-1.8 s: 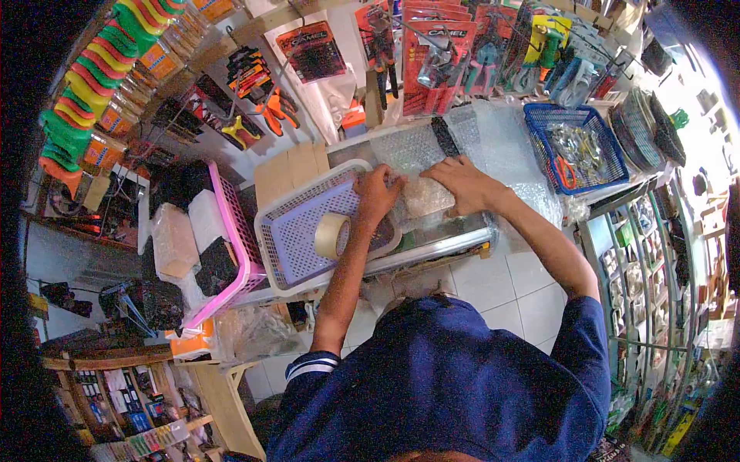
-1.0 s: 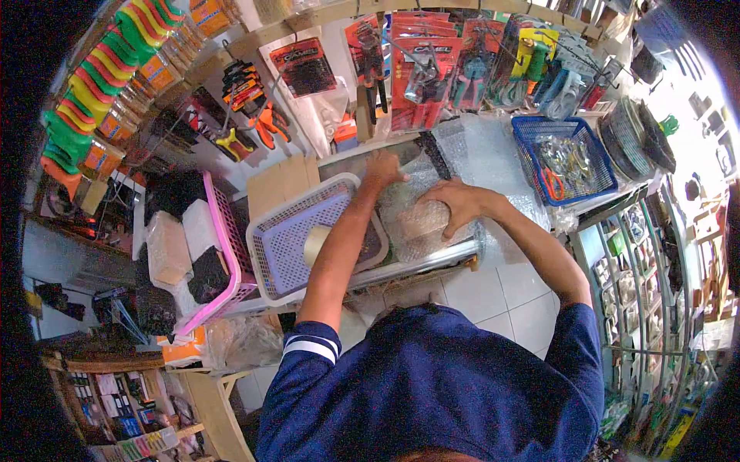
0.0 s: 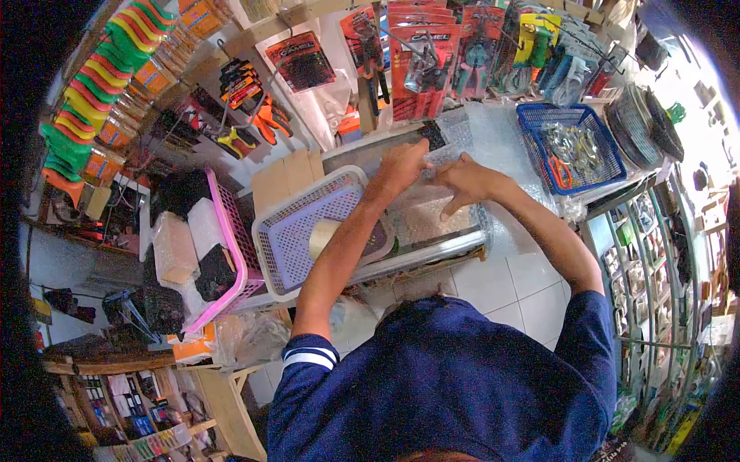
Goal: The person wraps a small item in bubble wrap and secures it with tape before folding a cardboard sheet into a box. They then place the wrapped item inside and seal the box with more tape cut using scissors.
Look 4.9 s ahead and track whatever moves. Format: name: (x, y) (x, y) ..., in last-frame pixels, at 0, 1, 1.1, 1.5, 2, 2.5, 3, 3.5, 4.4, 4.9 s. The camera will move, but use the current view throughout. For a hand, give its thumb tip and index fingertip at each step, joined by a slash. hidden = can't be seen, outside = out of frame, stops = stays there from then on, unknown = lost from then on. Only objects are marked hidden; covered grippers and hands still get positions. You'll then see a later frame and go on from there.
small tan box item: (432, 206) (449, 209) (449, 211) (445, 205) (435, 197) (432, 195) (415, 198) (406, 199) stops
small bubble wrap sheet: (428, 208) (451, 197) (451, 199) (445, 201) (432, 194) (427, 191) (404, 200) (385, 204) (374, 210) (376, 214)
left hand: (427, 162)/(419, 152) (430, 202)/(435, 194) (432, 206)/(436, 195) (426, 202)/(430, 188) (427, 217)/(425, 186) (427, 216)/(426, 190) (294, 230)/(288, 217) (327, 243)/(315, 214) (329, 237)/(326, 221) (329, 226)/(325, 222)
right hand: (447, 220)/(430, 185) (444, 199)/(460, 159) (447, 201)/(455, 162) (453, 198)/(444, 176) (449, 209)/(442, 183) (450, 213)/(444, 187) (429, 203)/(420, 165) (410, 197)/(403, 173) (423, 199)/(412, 183) (418, 196)/(412, 188)

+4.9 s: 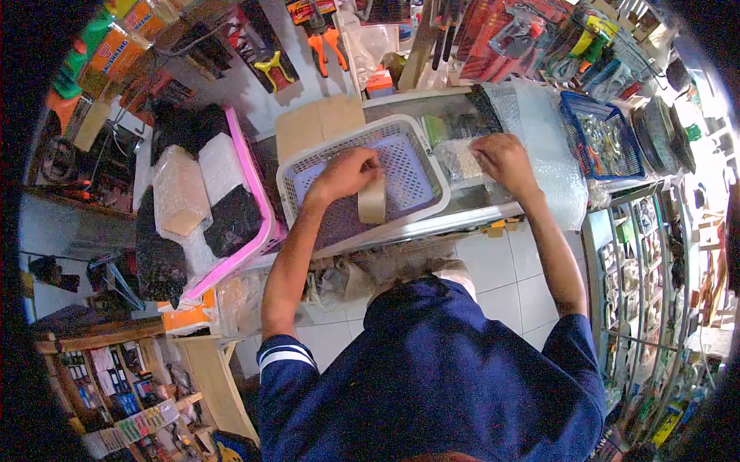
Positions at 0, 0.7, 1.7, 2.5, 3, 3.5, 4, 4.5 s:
small tan box item: (472, 158) (476, 161) (494, 155) stops
small bubble wrap sheet: (462, 161) (475, 164) (502, 153) stops
roll of clear tape: (371, 198) (375, 191) (374, 194) (375, 195) (377, 198) (377, 202) (379, 198) (381, 185)
orange-handled scissors: (593, 159) (593, 159) (593, 159) (612, 151) (524, 202) (428, 189) (423, 188) (432, 164)
left hand: (380, 174)/(374, 169) (375, 166)/(370, 158) (376, 174)/(371, 170) (374, 174)/(370, 168) (373, 178)/(371, 174) (376, 186)/(372, 181) (372, 177)/(368, 173) (297, 160)/(346, 152)
right hand: (481, 154)/(477, 146) (483, 156)/(479, 147) (596, 126)/(601, 123) (608, 150)/(612, 142) (505, 201)/(516, 162) (430, 203)/(417, 168) (433, 192)/(418, 168) (431, 158)/(435, 138)

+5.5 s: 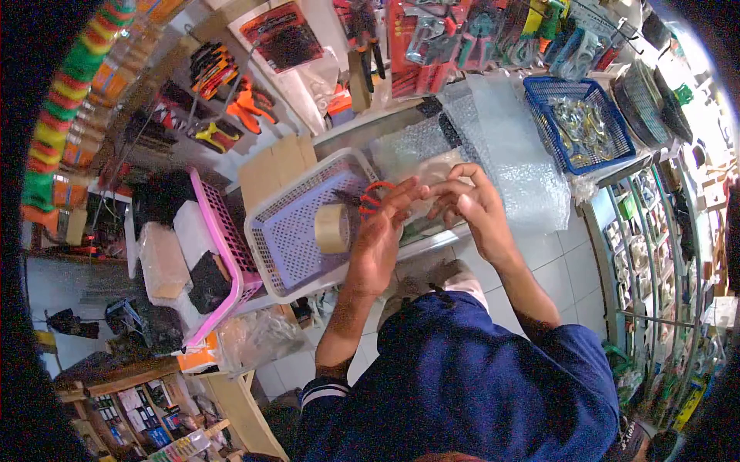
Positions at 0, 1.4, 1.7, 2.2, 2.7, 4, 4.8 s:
small tan box item: (437, 172) (428, 185) (441, 181) (447, 181) (456, 171) (457, 162) (460, 163)
small bubble wrap sheet: (419, 152) (432, 143) (444, 147) (448, 168) (458, 167) (459, 158) (462, 160)
left hand: (379, 213)/(423, 188) (407, 146)/(395, 131) (416, 151)/(410, 140) (415, 164)/(428, 154) (440, 169)/(445, 146) (456, 187)/(444, 153) (452, 190)/(458, 163)
right hand: (449, 202)/(452, 175) (433, 201)/(404, 166) (451, 187)/(418, 157) (459, 197)/(433, 151) (454, 192)/(472, 138) (483, 156)/(471, 144) (540, 162)/(514, 164)

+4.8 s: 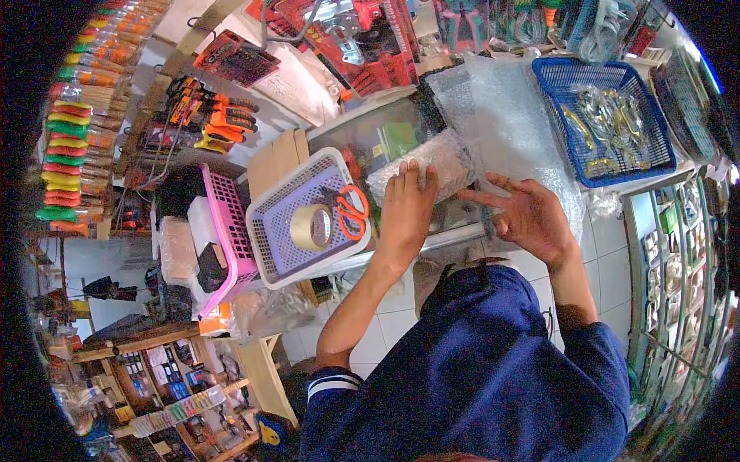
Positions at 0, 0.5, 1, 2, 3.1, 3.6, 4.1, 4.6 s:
small tan box item: (430, 169) (441, 164) (441, 180) (166, 263) hidden hidden (177, 194) (177, 194)
small bubble wrap sheet: (430, 166) (442, 162) (443, 177) (166, 262) hidden hidden (176, 190) (176, 190)
foldable cardboard box: (277, 161) (277, 161) (277, 161) (277, 161) (277, 161) (277, 161) (292, 157) (270, 157)
left hand: (420, 198)/(428, 169) (431, 196)/(430, 157) (441, 207)/(423, 163) (161, 265)/(149, 264) (182, 179)/(166, 181) (186, 175)/(169, 184) (281, 172)/(274, 174) (239, 171)/(248, 168)
right hand: (521, 175)/(485, 176) (527, 200)/(503, 194) (525, 208)/(507, 204) (412, 218)/(404, 223) (416, 221)/(407, 221) (412, 219)/(402, 219) (419, 216)/(410, 217) (414, 215)/(403, 218)

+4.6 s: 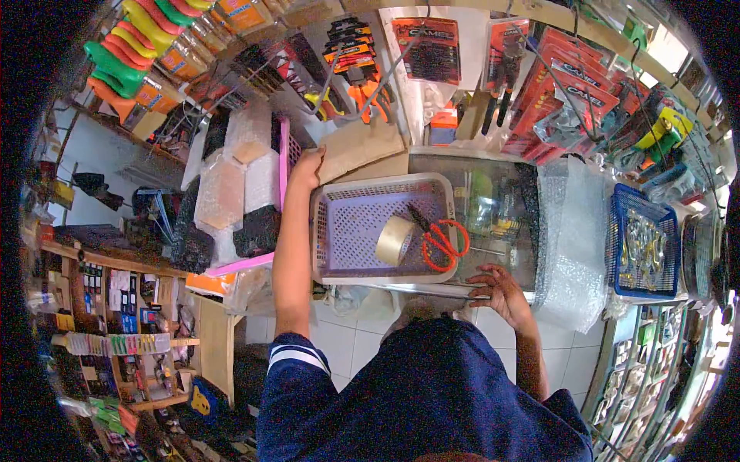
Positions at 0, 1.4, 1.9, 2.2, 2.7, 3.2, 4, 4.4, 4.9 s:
foldable cardboard box: (360, 148) (450, 285) (466, 287) (526, 253) (512, 217) stops
left hand: (323, 145)/(331, 147) (435, 310)/(415, 252) (454, 306)/(450, 265) (448, 278)/(432, 231) (394, 260)/(392, 224) (401, 240)/(398, 209) (399, 230)/(399, 225) (391, 228)/(394, 220) (372, 218)/(376, 209)
right hand: (498, 270)/(483, 268) (485, 297)/(490, 261) (475, 318)/(492, 283) (529, 288)/(549, 260) (523, 242)/(535, 213) (520, 237)/(535, 198) (488, 249)/(498, 216) (395, 266)/(412, 240) (383, 254)/(402, 236)

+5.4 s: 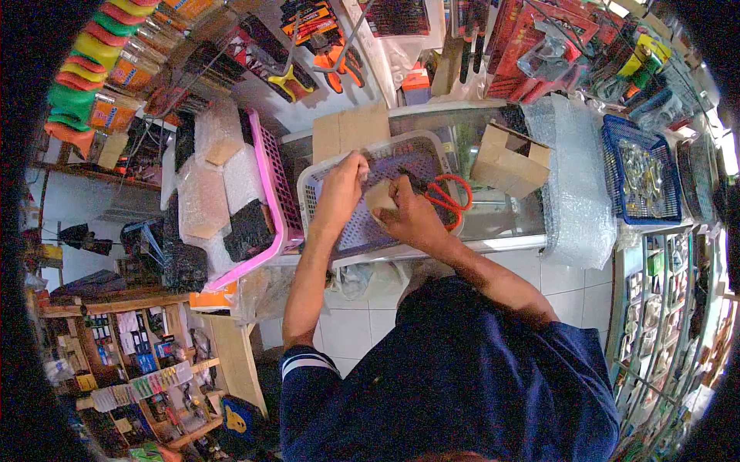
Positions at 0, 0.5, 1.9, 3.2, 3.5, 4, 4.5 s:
roll of clear tape: (380, 201) (384, 208) (410, 220) (401, 221) stops
orange-handled scissors: (443, 198) (443, 198) (466, 187) (430, 204) (436, 170) (443, 177) (482, 179)
left hand: (357, 174)/(360, 165) (367, 182)/(367, 177) (377, 206)/(382, 176) (350, 189)/(328, 161) (291, 197)/(306, 166) (341, 231)/(363, 183) (470, 230)/(465, 182)
right hand: (377, 212)/(395, 193) (376, 215)/(395, 198) (456, 213)/(454, 175) (427, 219)/(417, 184) (422, 176)/(427, 158) (434, 200)/(429, 186) (508, 215)/(526, 195)

